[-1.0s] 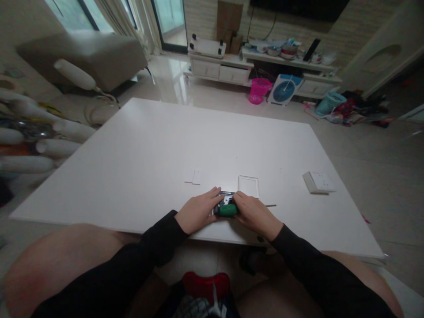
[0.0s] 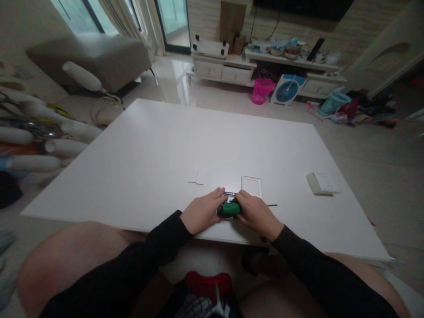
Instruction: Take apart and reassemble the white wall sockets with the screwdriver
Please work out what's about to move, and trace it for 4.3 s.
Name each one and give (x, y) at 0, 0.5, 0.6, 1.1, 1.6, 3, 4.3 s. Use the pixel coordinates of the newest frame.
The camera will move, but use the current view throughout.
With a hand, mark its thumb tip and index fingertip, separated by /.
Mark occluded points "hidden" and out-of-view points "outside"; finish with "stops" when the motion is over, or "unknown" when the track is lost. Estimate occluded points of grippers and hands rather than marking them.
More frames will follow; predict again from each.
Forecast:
green-handled screwdriver: (237, 208) (242, 205) (244, 204) (248, 203) (245, 208) (241, 213) (267, 194)
dark socket mechanism plate: (229, 202) (228, 202) (228, 203) (228, 204) (229, 204) (228, 204) (239, 211)
small dark screw: hidden hidden hidden (220, 187) (210, 175) stops
left hand: (222, 217)/(230, 199) (219, 217)/(230, 197) (223, 215)/(233, 196) (218, 189)/(219, 190) (206, 175)/(208, 175) (205, 200)/(203, 183) (230, 226)/(236, 198)
right hand: (239, 209)/(236, 206) (241, 208)/(237, 204) (240, 207)/(237, 205) (241, 206)/(238, 202) (241, 210)/(237, 208) (242, 219)/(235, 214) (252, 186)/(256, 188)

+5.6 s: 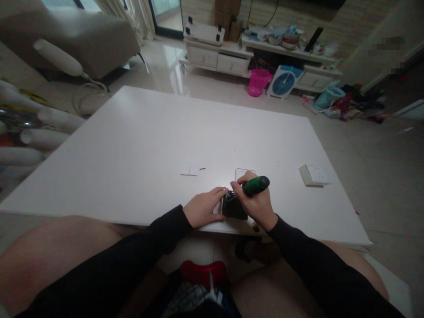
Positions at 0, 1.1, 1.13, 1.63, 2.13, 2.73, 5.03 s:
green-handled screwdriver: (249, 189) (242, 194) (242, 194) (244, 183) (242, 185) stops
right hand: (232, 184)/(237, 191) (227, 195)/(230, 186) (226, 196)/(229, 187) (229, 188)/(240, 183) (231, 193)/(236, 185) (233, 192)/(241, 179) (235, 197)/(239, 181)

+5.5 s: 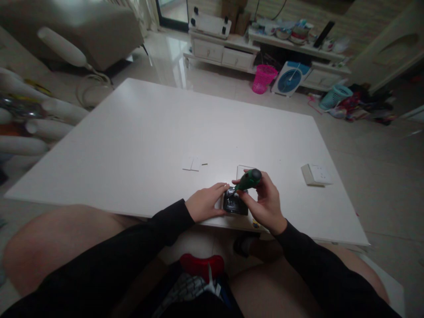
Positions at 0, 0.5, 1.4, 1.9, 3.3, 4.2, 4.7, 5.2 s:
green-handled screwdriver: (244, 183) (247, 182) (248, 184) (247, 185) (251, 184) (259, 191) (252, 186) (247, 181)
right hand: (237, 192)/(244, 174) (239, 190)/(246, 175) (237, 192)/(250, 174) (237, 193)/(250, 173) (237, 192)/(253, 173) (239, 190)/(255, 171) (236, 191)/(251, 172) (239, 191)/(248, 174)

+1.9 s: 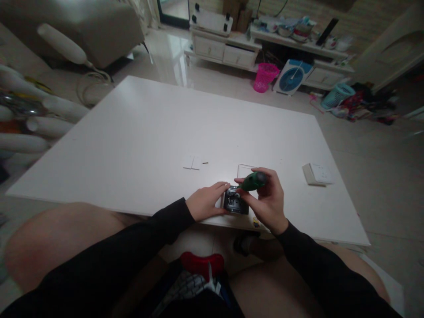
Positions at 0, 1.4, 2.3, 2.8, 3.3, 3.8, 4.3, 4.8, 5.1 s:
green-handled screwdriver: (248, 184) (252, 183) (260, 190) (253, 185) (248, 180) (251, 179) (248, 177) (256, 180) (251, 175)
right hand: (238, 192)/(251, 172) (238, 191)/(254, 172) (240, 189)/(256, 170) (237, 190)/(252, 171) (240, 190)/(249, 173) (240, 187)/(250, 171) (241, 187)/(254, 171) (240, 187)/(255, 173) (248, 183)/(256, 170)

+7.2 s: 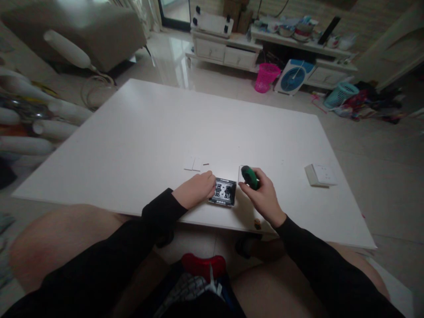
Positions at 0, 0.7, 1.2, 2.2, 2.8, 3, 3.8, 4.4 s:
green-handled screwdriver: (251, 179) (235, 199) (234, 198) (234, 199) (233, 201) (233, 200) (235, 199) (270, 179)
dark socket mechanism plate: (223, 192) (225, 190) (224, 191) (222, 190) (222, 191) (222, 191) (223, 189) (233, 186)
left hand: (214, 187)/(212, 189) (215, 191)/(214, 191) (217, 183)/(214, 185) (198, 170)/(202, 169) (200, 174)/(202, 173) (200, 176)/(204, 175) (210, 196)/(224, 192) (212, 188)/(229, 188)
right hand: (241, 182)/(244, 176) (228, 205)/(224, 187) (227, 205)/(224, 187) (228, 205)/(225, 187) (228, 208)/(225, 192) (229, 208)/(225, 193) (229, 207)/(225, 194) (251, 173)/(256, 182)

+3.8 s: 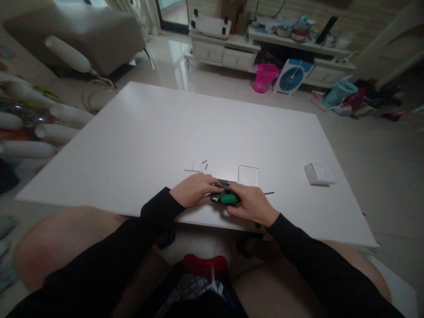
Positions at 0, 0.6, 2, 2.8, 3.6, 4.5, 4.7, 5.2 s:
green-handled screwdriver: (235, 199) (270, 178) (250, 187) (248, 189) (244, 199) (247, 189) (245, 189) (269, 178)
dark socket mechanism plate: (223, 189) (233, 185) (228, 184) (226, 192) (220, 185) (227, 188) (224, 189) (241, 171)
white socket back box: (223, 203) (223, 203) (223, 203) (223, 203) (223, 203) (221, 197) (221, 197) (222, 194)
left hand: (210, 196)/(224, 192) (212, 188)/(228, 188) (224, 187)/(227, 177) (226, 188)/(224, 186) (219, 177)/(218, 179) (214, 207)/(222, 176) (215, 207)/(224, 177) (216, 209)/(220, 174)
right hand: (229, 206)/(225, 194) (250, 172)/(256, 181) (232, 190)/(233, 181) (231, 188)/(231, 187) (231, 199)/(226, 186) (236, 188)/(242, 196) (236, 188)/(238, 196) (252, 174)/(252, 178)

